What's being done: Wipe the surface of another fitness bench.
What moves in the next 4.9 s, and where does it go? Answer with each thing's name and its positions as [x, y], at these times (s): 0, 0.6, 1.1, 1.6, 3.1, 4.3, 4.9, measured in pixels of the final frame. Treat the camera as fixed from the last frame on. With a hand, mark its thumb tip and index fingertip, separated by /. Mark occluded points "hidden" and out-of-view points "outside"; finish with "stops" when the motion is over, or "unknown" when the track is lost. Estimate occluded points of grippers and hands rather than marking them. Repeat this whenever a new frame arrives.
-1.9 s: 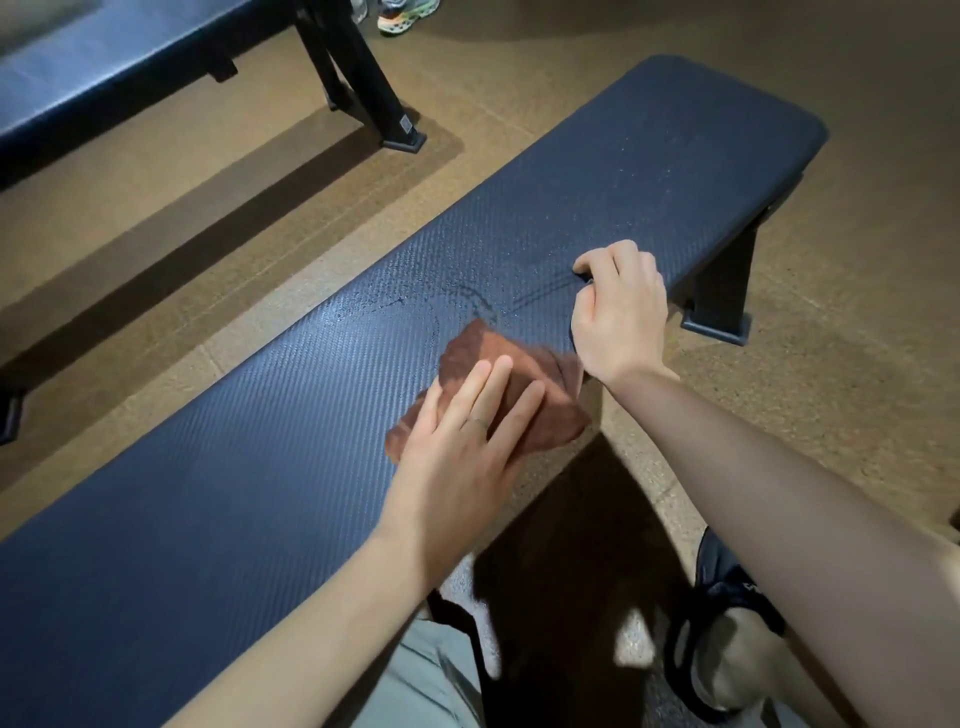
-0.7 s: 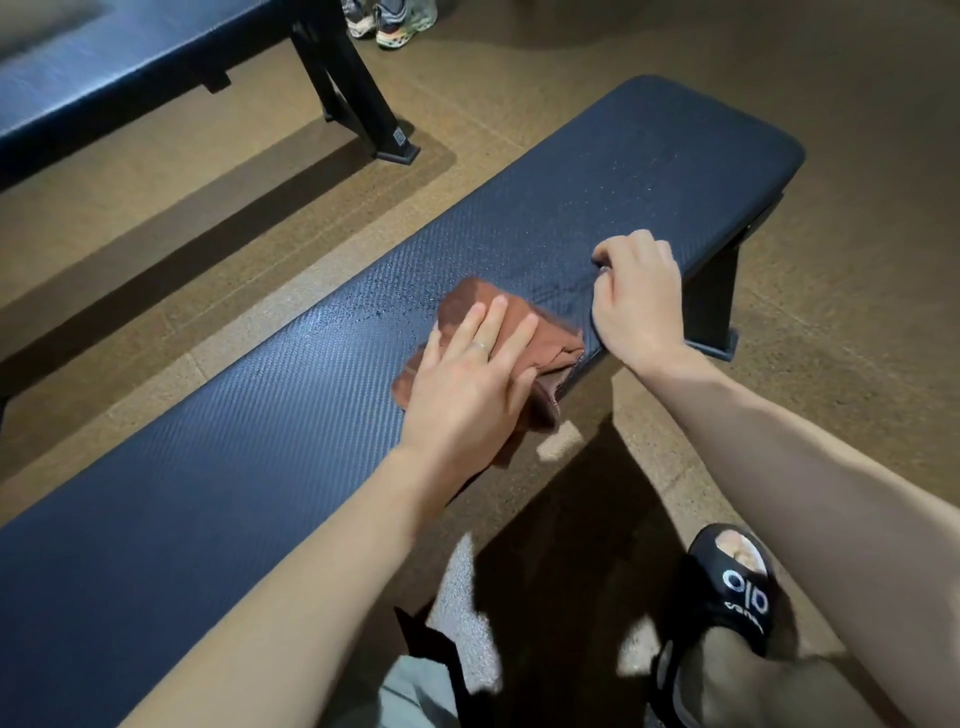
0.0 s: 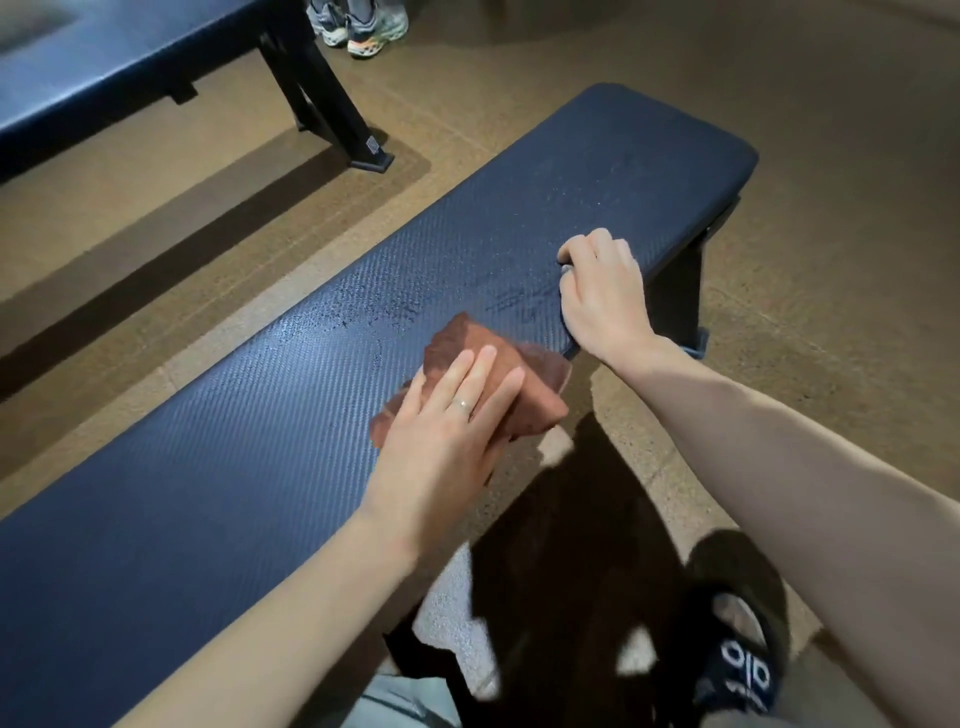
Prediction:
brown cleaning cloth: [473, 387] [508, 355] [445, 302] [300, 335] [404, 326] [532, 331] [549, 325]
left hand: [493, 436]/[503, 377] [540, 396]/[527, 339] [468, 288]/[444, 256] [301, 327]/[284, 299] [434, 326]/[411, 296] [570, 370]/[552, 320] [568, 372]/[566, 314]
right hand: [578, 267]/[570, 263] [583, 230]/[582, 227] [526, 242]/[526, 241] [543, 246]/[540, 249] [570, 214]/[564, 219] [616, 193]/[604, 201] [664, 178]/[649, 184]

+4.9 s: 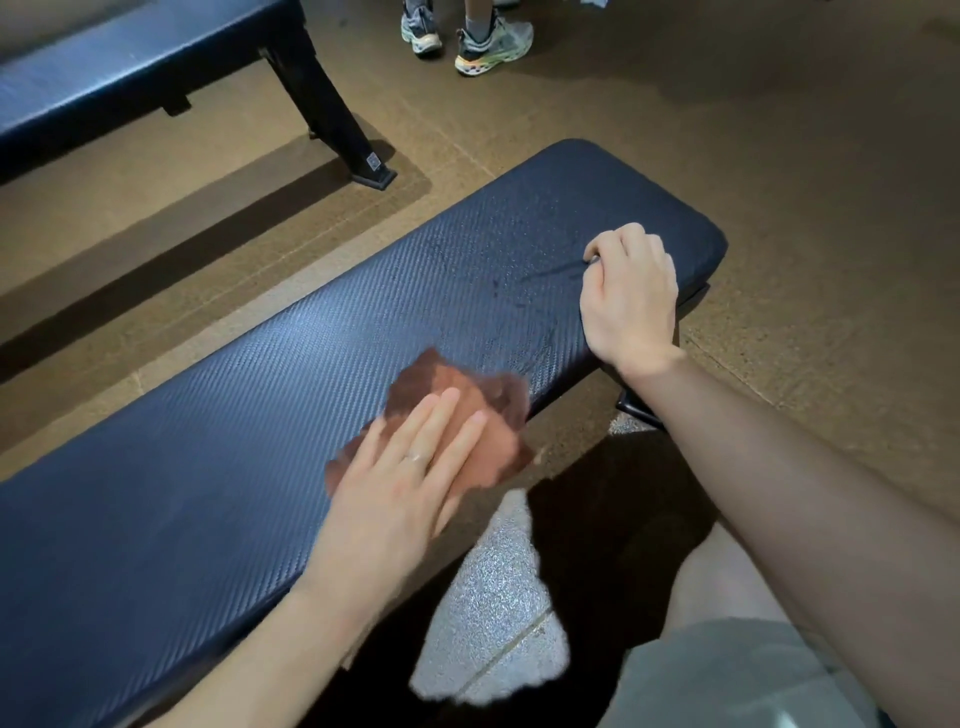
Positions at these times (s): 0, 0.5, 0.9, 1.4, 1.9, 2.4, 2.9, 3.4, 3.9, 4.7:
brown cleaning cloth: [438, 428] [536, 344] [455, 425] [523, 367] [576, 318] [495, 379] [506, 366] [505, 318] [503, 220] [419, 248]
left hand: [449, 486]/[462, 415] [571, 376]/[564, 315] [468, 467]/[476, 401] [537, 415]/[548, 351] [606, 356]/[610, 294] [517, 421]/[538, 367] [520, 405]/[540, 349] [521, 339]/[533, 294] [505, 231]/[512, 197] [419, 249]/[415, 219]
right hand: [604, 263]/[594, 264] [632, 230]/[625, 226] [657, 227]/[648, 223] [653, 227]/[648, 202] [659, 222]/[650, 194] [649, 224]/[646, 195] [652, 231]/[648, 207] stops

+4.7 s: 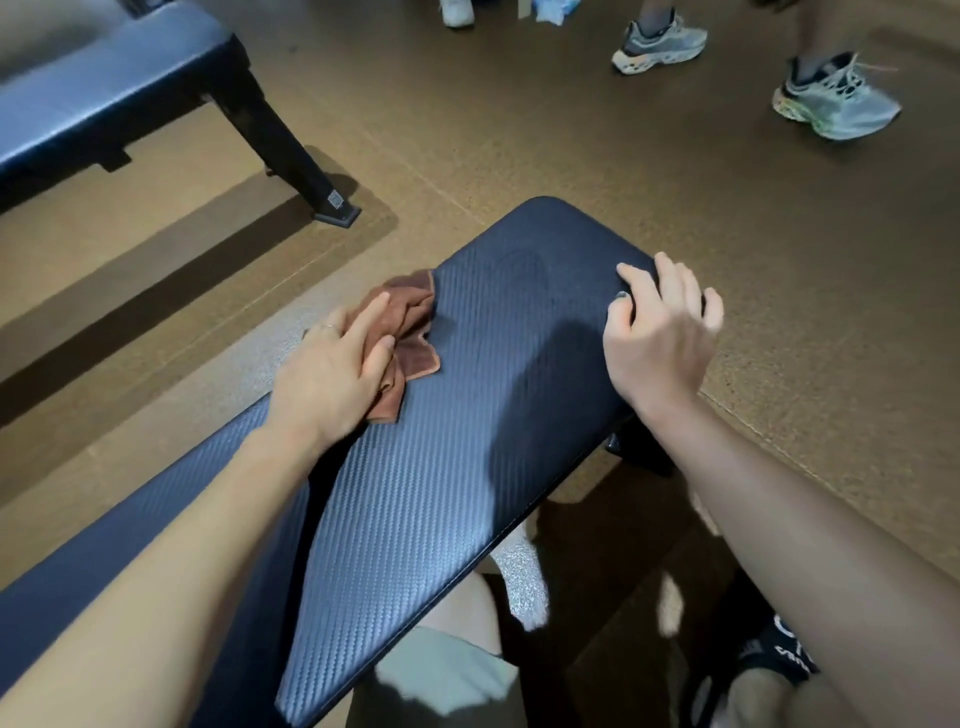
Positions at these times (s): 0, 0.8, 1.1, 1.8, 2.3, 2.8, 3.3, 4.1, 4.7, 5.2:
brown cleaning cloth: [387, 333] [420, 381] [526, 281] [595, 303] [565, 407] [606, 338] [589, 253] [573, 375] [642, 310] [634, 352]
left hand: [387, 338]/[381, 300] [437, 401]/[439, 354] [550, 293]/[550, 252] [621, 317]/[630, 275] [598, 439]/[612, 386] [487, 333]/[466, 293] [451, 344]/[423, 310] stops
right hand: [634, 298]/[630, 271] [631, 297]/[630, 271] [639, 297]/[631, 273] [682, 279]/[653, 264] [679, 275]/[655, 259] [601, 330]/[604, 281] [553, 270]/[555, 230] [522, 400]/[530, 354] [622, 315]/[629, 289] [609, 355]/[620, 327]

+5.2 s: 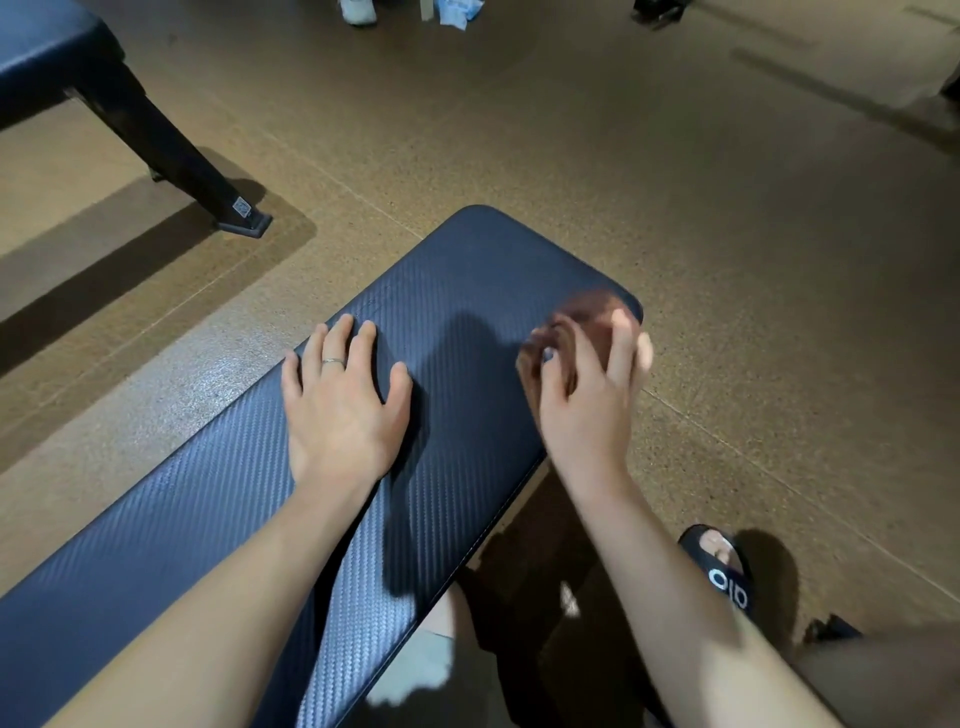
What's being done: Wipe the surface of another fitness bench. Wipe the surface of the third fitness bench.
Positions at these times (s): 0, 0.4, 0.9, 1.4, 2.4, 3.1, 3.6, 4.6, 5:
brown cleaning cloth: [578, 353] [554, 268] [521, 248] [505, 238] [421, 262] [408, 354] [322, 353] [614, 297] outside
left hand: [393, 361]/[361, 326] [395, 364]/[364, 331] [395, 363]/[365, 332] [396, 365]/[367, 335] [209, 398]/[226, 440] [210, 402]/[227, 441] [205, 402]/[219, 429] [544, 319]/[473, 233] outside
right hand: [556, 357]/[562, 330] [543, 248]/[543, 230] [504, 238]/[504, 214] [481, 230]/[479, 209] [408, 269]/[398, 249] [370, 395]/[356, 363] [298, 370]/[277, 346] [606, 255]/[580, 251] unknown

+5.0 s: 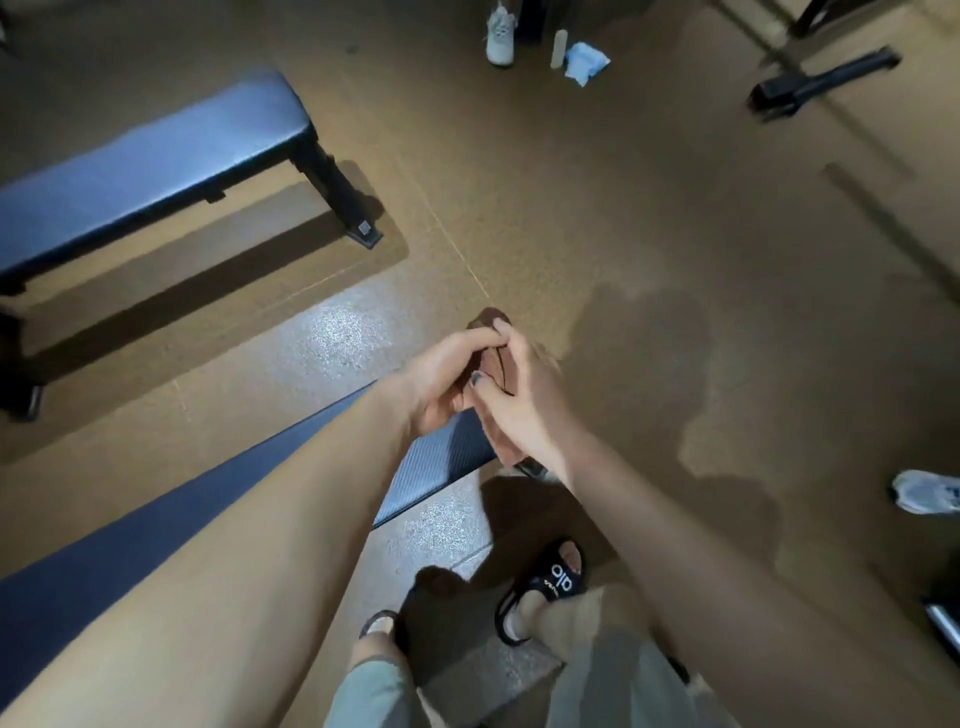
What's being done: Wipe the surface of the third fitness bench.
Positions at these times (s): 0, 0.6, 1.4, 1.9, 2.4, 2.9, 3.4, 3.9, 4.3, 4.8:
brown cleaning cloth: [492, 383] [492, 249] outside outside outside [267, 108] [271, 112] [270, 103] stops
left hand: [505, 339]/[512, 351] [455, 197]/[481, 193] outside outside outside [251, 108]/[240, 111] [225, 126]/[230, 133] [235, 132]/[232, 132] stops
right hand: [476, 371]/[488, 323] [491, 200]/[487, 215] outside outside outside [277, 96]/[267, 89] [257, 126]/[245, 112] [264, 112]/[255, 101] [261, 98]/[254, 87] [268, 96]/[263, 84]

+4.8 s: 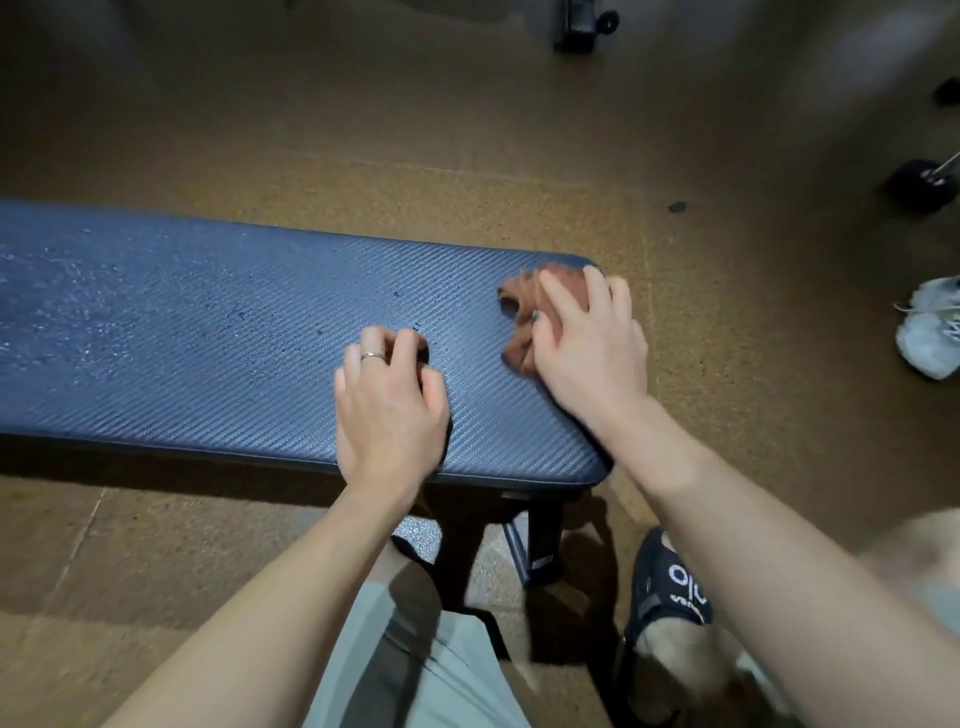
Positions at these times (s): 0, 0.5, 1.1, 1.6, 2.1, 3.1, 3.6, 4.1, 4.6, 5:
brown cleaning cloth: [552, 315] [579, 385] [577, 370] [493, 262] [585, 346] [451, 428] [440, 428] [485, 412] [453, 388] [363, 266]
left hand: [418, 367]/[414, 357] [418, 368]/[416, 356] [419, 368]/[416, 355] [420, 369]/[415, 355] [420, 370]/[415, 358] [323, 371]/[334, 339] [319, 373]/[331, 341] [322, 370]/[330, 342] [315, 380]/[315, 353] [315, 377]/[314, 351]
right hand: [546, 318]/[551, 279] [574, 384]/[587, 335] [574, 372]/[581, 326] [450, 242]/[453, 243] [578, 352]/[589, 310] [407, 471]/[382, 427] [397, 463]/[369, 423] [443, 440]/[419, 386] [418, 431]/[391, 381] [327, 274]/[316, 249]

